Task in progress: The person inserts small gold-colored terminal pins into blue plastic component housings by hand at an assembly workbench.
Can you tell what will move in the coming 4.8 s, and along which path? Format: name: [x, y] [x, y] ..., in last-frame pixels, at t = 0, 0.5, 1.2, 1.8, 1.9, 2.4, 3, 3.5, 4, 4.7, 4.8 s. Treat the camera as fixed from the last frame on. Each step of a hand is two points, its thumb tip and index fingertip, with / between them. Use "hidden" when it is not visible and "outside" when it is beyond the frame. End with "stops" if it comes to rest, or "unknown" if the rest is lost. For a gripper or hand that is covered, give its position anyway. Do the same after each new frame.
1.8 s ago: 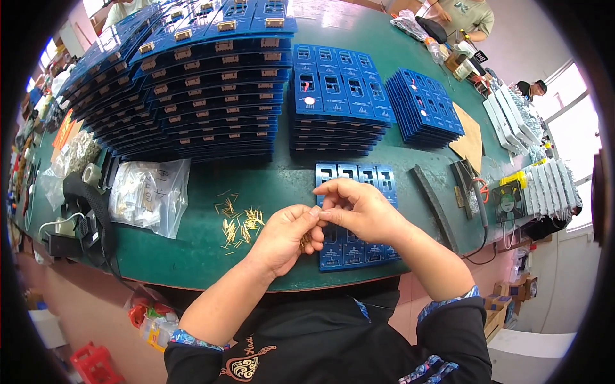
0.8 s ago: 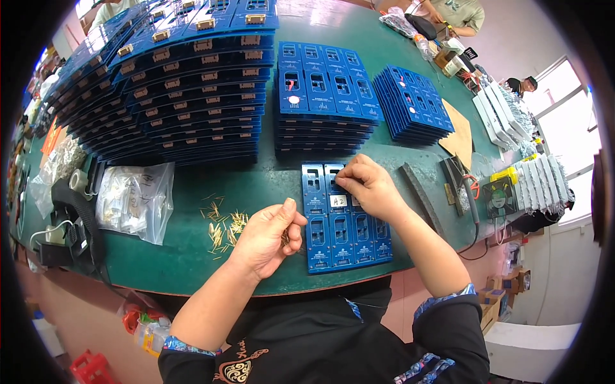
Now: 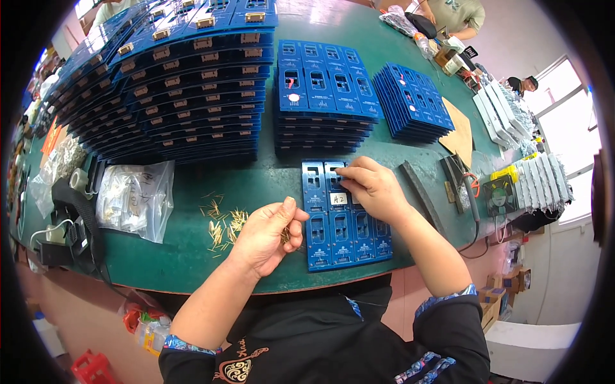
handful of gold terminal pins: [285, 235] [286, 237] [285, 235] [288, 235] [288, 234] [284, 222] [286, 221] [292, 231] [293, 233] [298, 227] [307, 223]
left hand: [291, 197]/[302, 217] [292, 198]/[302, 220] [289, 195]/[302, 220] [293, 209]/[307, 213] [294, 208]/[306, 211] [264, 186]/[298, 197] [268, 188]/[302, 197] [292, 203]/[302, 207] [296, 205]/[304, 211] [305, 198]/[309, 205] [314, 195]/[318, 202]
right hand: [345, 186]/[341, 178] [328, 199]/[327, 189] [342, 179]/[345, 179] [336, 186]/[340, 183] [337, 186]/[339, 181] [308, 230]/[300, 221] [301, 222]/[301, 217] [308, 211]/[311, 206] [311, 203]/[312, 203] [370, 168]/[369, 171] [371, 169]/[371, 169]

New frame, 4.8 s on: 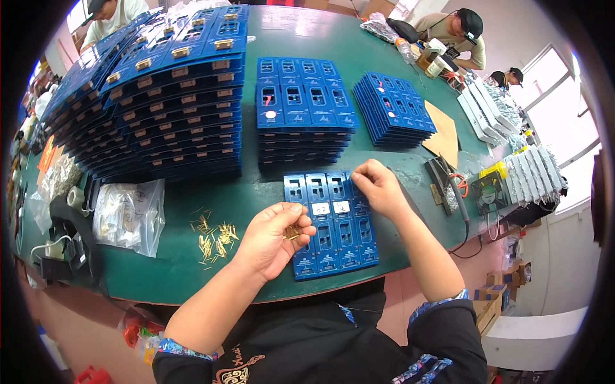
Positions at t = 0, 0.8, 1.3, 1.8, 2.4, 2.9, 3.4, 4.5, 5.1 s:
left hand: [296, 206]/[301, 212] [297, 209]/[300, 215] [297, 209]/[301, 215] [301, 213]/[306, 219] [300, 210]/[305, 216] [301, 211]/[308, 215] [300, 209]/[307, 217] [303, 212]/[306, 228] [303, 216]/[306, 216]
right hand: [354, 178]/[354, 178] [347, 187]/[348, 182] [349, 192]/[346, 187] [320, 211]/[320, 205] [346, 186]/[348, 183] [343, 189]/[346, 187] [344, 194]/[340, 185] [313, 224]/[314, 218] [342, 186]/[343, 184]

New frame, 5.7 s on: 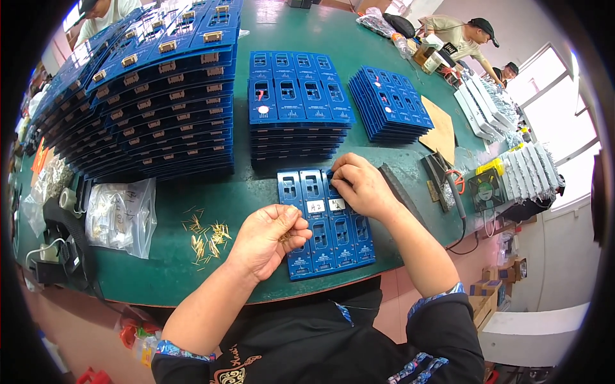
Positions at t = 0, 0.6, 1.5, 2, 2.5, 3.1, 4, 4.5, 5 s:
handful of gold terminal pins: [284, 237] [284, 235] [282, 230] [284, 232] [283, 236] [285, 236] [286, 241] [286, 241] [289, 249]
left hand: [292, 208]/[298, 215] [289, 203]/[296, 215] [288, 205]/[298, 211] [289, 208]/[296, 207] [291, 208]/[297, 212] [294, 211]/[300, 211] [289, 205]/[301, 220] [293, 207]/[302, 220] [302, 215]/[305, 231]

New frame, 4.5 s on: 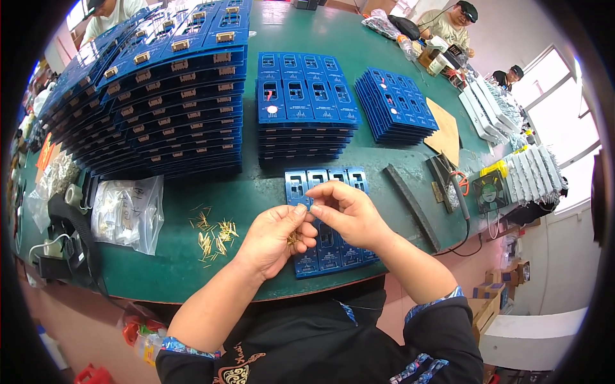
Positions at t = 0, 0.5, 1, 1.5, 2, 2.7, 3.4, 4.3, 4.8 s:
handful of gold terminal pins: [292, 239] [295, 247] [290, 233] [292, 239] [292, 239] [296, 244] [297, 246] [310, 230] [307, 226]
left hand: [300, 205]/[308, 219] [308, 214]/[311, 230] [295, 204]/[307, 213] [302, 210]/[310, 218] [301, 211]/[310, 218] [304, 213]/[315, 224] [308, 215]/[318, 227] [320, 199]/[328, 215] [316, 200]/[327, 214]
right hand: [315, 211]/[309, 197] [324, 227]/[316, 217] [351, 183]/[349, 183] [341, 189]/[342, 187] [342, 193]/[339, 187] [321, 219]/[313, 202] [327, 231]/[320, 220] [362, 180]/[362, 180] [361, 185]/[363, 182]

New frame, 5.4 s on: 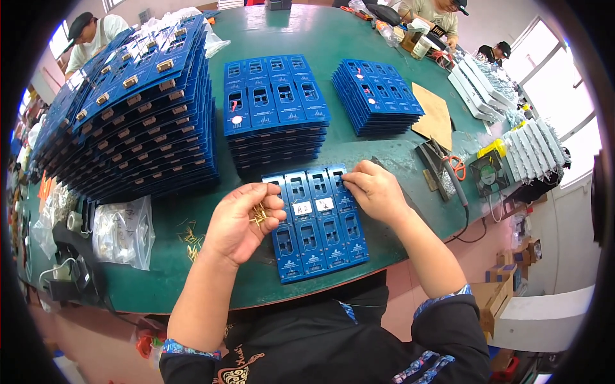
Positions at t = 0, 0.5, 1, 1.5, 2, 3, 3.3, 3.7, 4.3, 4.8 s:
handful of gold terminal pins: [258, 214] [251, 229] [251, 226] [254, 225] [248, 220] [273, 237] [273, 236] [273, 237] [289, 233] [288, 235]
left hand: [260, 187]/[275, 189] [252, 200]/[265, 203] [253, 198]/[268, 201] [255, 197]/[268, 200] [246, 192]/[259, 194] [279, 207]/[283, 215] [279, 207]/[284, 215] [280, 209]/[286, 214] [298, 206]/[307, 212] [297, 206]/[306, 215]
right hand: [349, 185]/[347, 179] [315, 208]/[318, 204] [308, 208]/[310, 205] [312, 200]/[314, 199] [306, 218]/[307, 217] [292, 212]/[292, 207] [294, 213]/[294, 209] [348, 171]/[349, 172] [348, 180]/[351, 179] [351, 182]/[347, 173]

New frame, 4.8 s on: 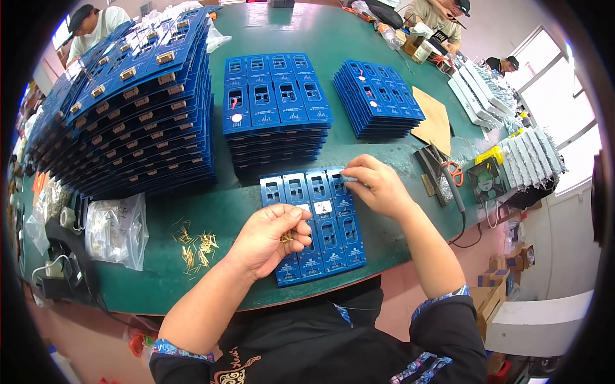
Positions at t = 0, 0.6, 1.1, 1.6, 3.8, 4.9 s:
right hand: [351, 185]/[347, 176] [316, 221]/[317, 217] [345, 179]/[347, 177] [341, 184]/[344, 181] [347, 186]/[348, 184] [349, 192]/[348, 185]

